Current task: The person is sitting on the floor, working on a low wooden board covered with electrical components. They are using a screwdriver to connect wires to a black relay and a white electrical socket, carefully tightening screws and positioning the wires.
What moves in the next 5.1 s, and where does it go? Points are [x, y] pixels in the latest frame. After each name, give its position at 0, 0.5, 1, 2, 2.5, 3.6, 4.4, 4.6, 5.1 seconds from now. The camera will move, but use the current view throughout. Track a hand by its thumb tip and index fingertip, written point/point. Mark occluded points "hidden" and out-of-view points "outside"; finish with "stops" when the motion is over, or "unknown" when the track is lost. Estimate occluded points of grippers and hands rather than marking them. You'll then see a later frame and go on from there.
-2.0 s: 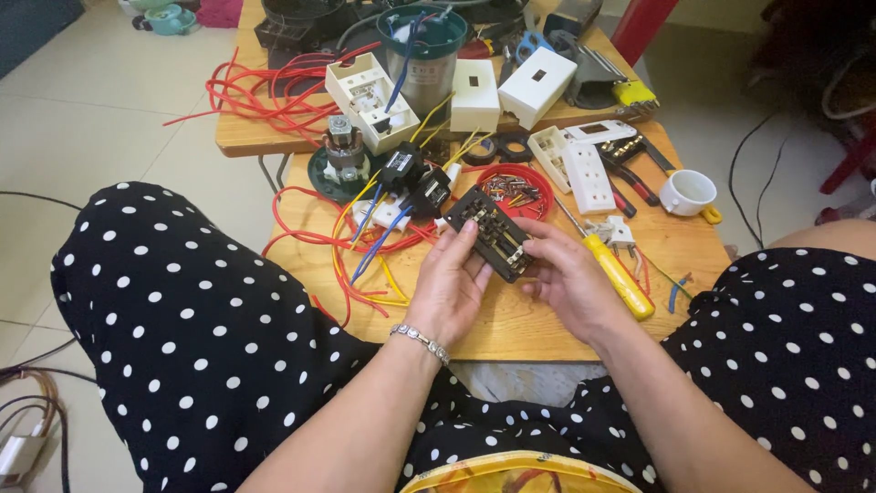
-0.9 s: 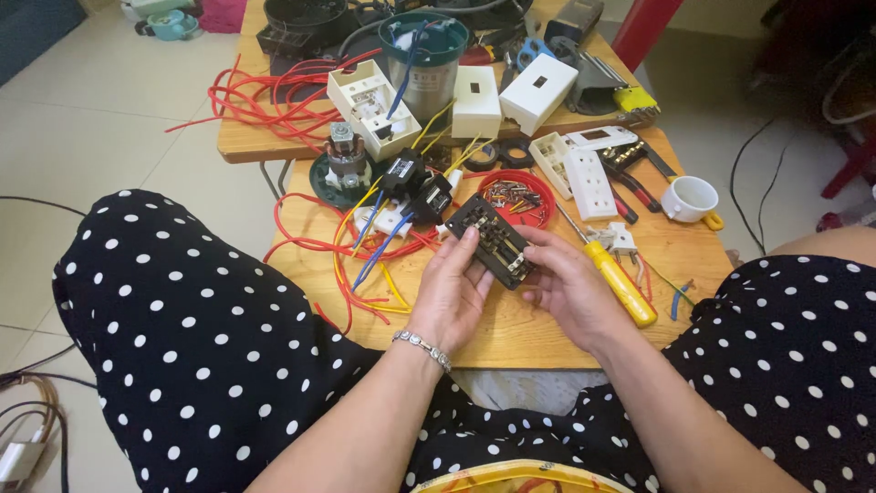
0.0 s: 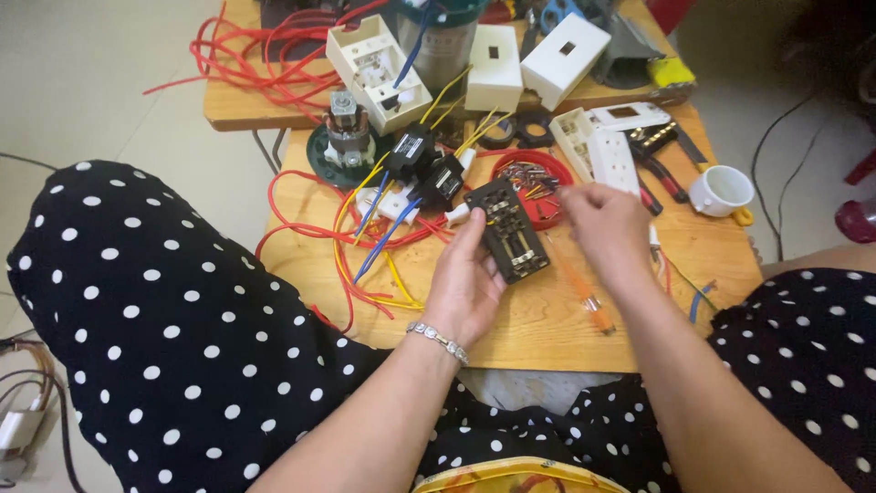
black socket base with brass contacts: [508, 230] [540, 227] [532, 220] [489, 234] [486, 236] [484, 233] hidden hidden hidden
cream socket cover with scorched holes: [574, 141] [604, 118] [594, 124] [549, 233] [536, 230] [518, 228] [515, 216] stops
white rectangular socket plate: [615, 162] [649, 135] [630, 125] [594, 182] stops
left hand: [477, 209]/[488, 215] [515, 205]/[522, 207] [505, 207]/[523, 200] [468, 211]/[479, 216] [469, 212]/[485, 214] [495, 208]/[497, 207] [479, 202]/[488, 203] stops
right hand: [562, 198]/[559, 203] [616, 165]/[617, 156] [613, 159]/[621, 163] [558, 233]/[555, 234] [549, 231]/[544, 221] [533, 236]/[532, 228] [511, 236]/[520, 225] [485, 273]/[516, 227] [496, 265]/[521, 219]

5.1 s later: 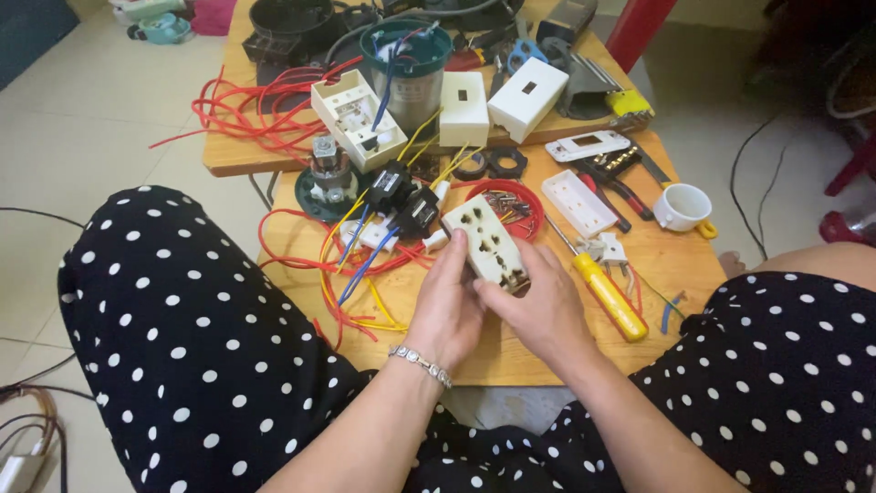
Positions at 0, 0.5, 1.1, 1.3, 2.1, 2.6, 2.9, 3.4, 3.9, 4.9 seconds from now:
black socket base with brass contacts: hidden [461, 255] [458, 250] [458, 249] [454, 232] [471, 226] [482, 221] [502, 214] [501, 238] hidden
cream socket cover with scorched holes: [487, 245] [483, 238] [489, 241] [486, 241] [489, 242] [484, 251] [483, 253] [505, 258] [524, 246] [522, 244]
left hand: [458, 230]/[473, 230] [446, 227]/[467, 226] [451, 228]/[469, 225] [448, 229]/[468, 230] [463, 232]/[476, 230] [460, 231]/[475, 231] [468, 229]/[477, 237] [491, 242]/[498, 243] [461, 233]/[495, 242] [506, 252]/[497, 245]
right hand: [477, 289]/[503, 241] [472, 278]/[500, 234] [471, 287]/[502, 240] [470, 282]/[506, 220] [473, 283]/[505, 229] [496, 256]/[495, 243] [498, 258]/[498, 243] [516, 238]/[515, 212] [554, 222]/[542, 220] [533, 232]/[526, 230]

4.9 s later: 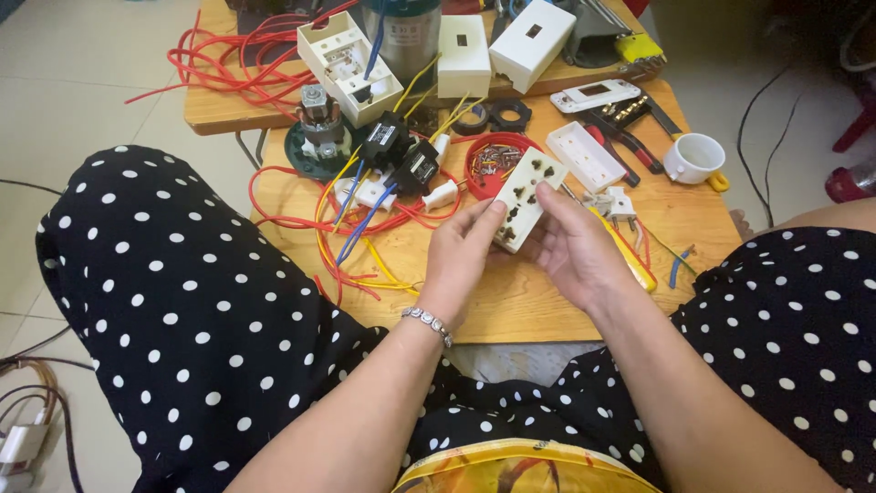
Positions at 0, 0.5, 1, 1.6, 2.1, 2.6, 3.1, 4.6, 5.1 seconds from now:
black socket base with brass contacts: hidden hidden hidden [484, 189] [486, 189] [486, 190] [487, 188] hidden [508, 194]
cream socket cover with scorched holes: [527, 199] [503, 189] [503, 191] [539, 181] [538, 182] [535, 182] [515, 196] [489, 183] [555, 192]
left hand: [511, 206]/[501, 202] [477, 198]/[473, 201] [479, 199]/[473, 199] [468, 204]/[471, 197] [465, 203]/[468, 199] [465, 204]/[469, 199] [489, 210]/[488, 206] [491, 197]/[477, 201] [526, 210]/[509, 233]
right hand: [539, 183]/[531, 185] [501, 208]/[522, 188] [501, 216]/[522, 178] [543, 178]/[534, 187] [539, 180]/[532, 190] [536, 184]/[531, 192] [493, 209]/[523, 189] [516, 194]/[517, 199] [603, 167]/[569, 179]

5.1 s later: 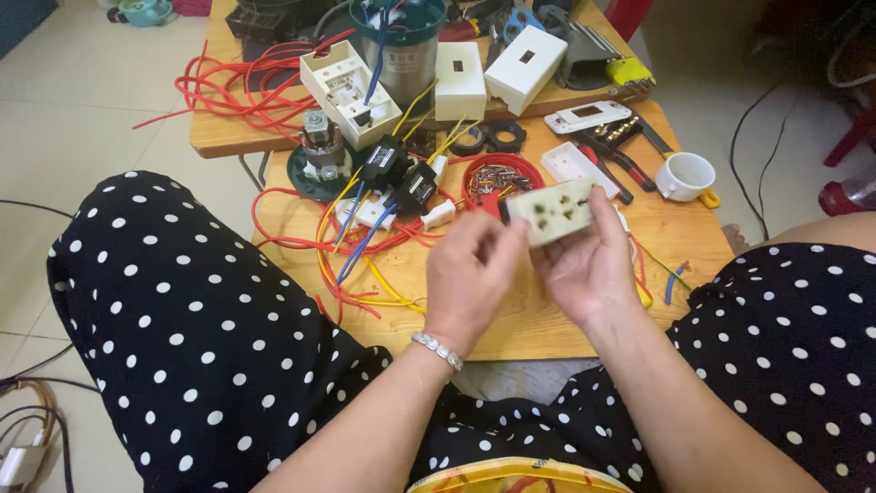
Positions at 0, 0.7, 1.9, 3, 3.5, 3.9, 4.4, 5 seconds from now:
black socket base with brass contacts: [506, 212] [510, 231] hidden [454, 213] [459, 214] [468, 231] stops
cream socket cover with scorched holes: [553, 211] [535, 231] [526, 247] [483, 220] [486, 219] [493, 215] [508, 209] [506, 209]
left hand: [524, 230]/[507, 252] [504, 210]/[483, 201] [524, 236]/[506, 231] [466, 209]/[457, 204] [473, 212]/[470, 203] [459, 214]/[466, 205] [452, 214]/[460, 204] [446, 216]/[457, 205]
right hand: [599, 187]/[566, 197] [571, 181]/[524, 196] [544, 201]/[537, 201] [472, 263]/[500, 219] [474, 256]/[498, 220] [484, 241]/[504, 222] [501, 227]/[508, 216] [499, 227]/[505, 213]

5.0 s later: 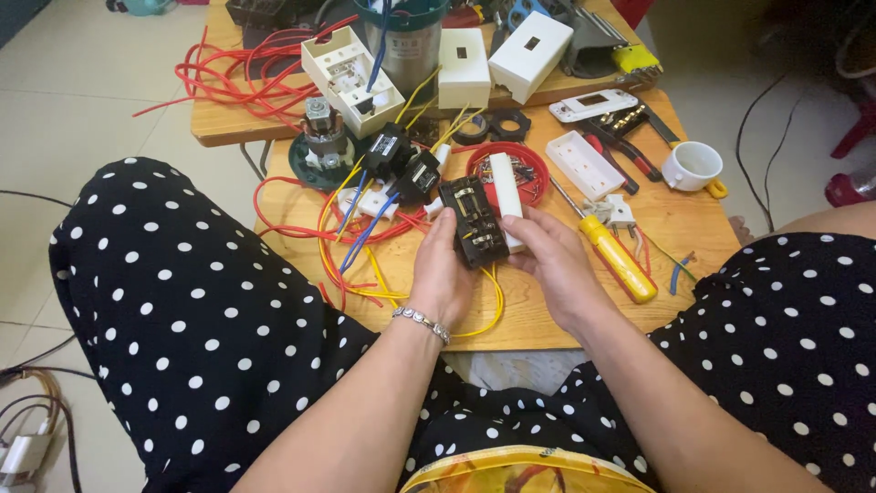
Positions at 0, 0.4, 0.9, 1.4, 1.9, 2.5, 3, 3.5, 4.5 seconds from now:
black socket base with brass contacts: [474, 222] [473, 221] [458, 219] [466, 219] [455, 204] [469, 213] [476, 217] [478, 219] [476, 207]
cream socket cover with scorched holes: [508, 201] [506, 201] [485, 209] [493, 208] [488, 209] [498, 215] [511, 206] stops
left hand: [447, 209]/[458, 198] [446, 208]/[458, 199] [449, 207]/[461, 195] [463, 206]/[468, 195] [482, 207]/[473, 194] [476, 205]/[478, 194] [453, 205]/[464, 194] [477, 201]/[484, 190] [494, 205]/[487, 187]
right hand: [501, 220]/[506, 206] [498, 222]/[504, 207] [468, 252]/[501, 204] [477, 238]/[508, 206] [472, 253]/[508, 205] [473, 243]/[505, 203] [509, 210]/[509, 198] [487, 227]/[511, 204] [489, 224]/[524, 197]

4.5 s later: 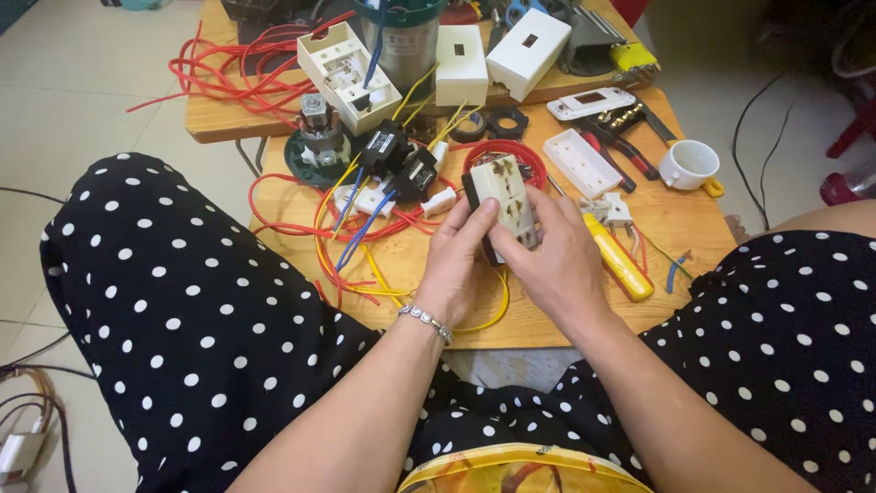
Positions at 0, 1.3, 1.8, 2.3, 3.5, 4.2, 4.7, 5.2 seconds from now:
black socket base with brass contacts: [475, 205] [456, 219] hidden hidden [445, 213] [449, 205] [451, 199] hidden
cream socket cover with scorched holes: [504, 205] [482, 213] [491, 214] [494, 211] [471, 213] [475, 215] [476, 215] [455, 212]
long yellow wire: [385, 293] [385, 293] [385, 293] [385, 293] [339, 289] [350, 295] stops
left hand: [493, 204]/[486, 185] [471, 194]/[468, 202] [482, 198]/[476, 195] [485, 194]/[476, 192] [423, 201]/[420, 176] [468, 183]/[450, 196] [492, 211]/[459, 192] [473, 200]/[439, 194]
right hand: [488, 223]/[523, 196] [497, 224]/[498, 230] [501, 212]/[495, 220] [506, 210]/[498, 219] [487, 217]/[476, 229] [493, 217]/[476, 225] [490, 217]/[474, 225] [484, 230]/[491, 222]

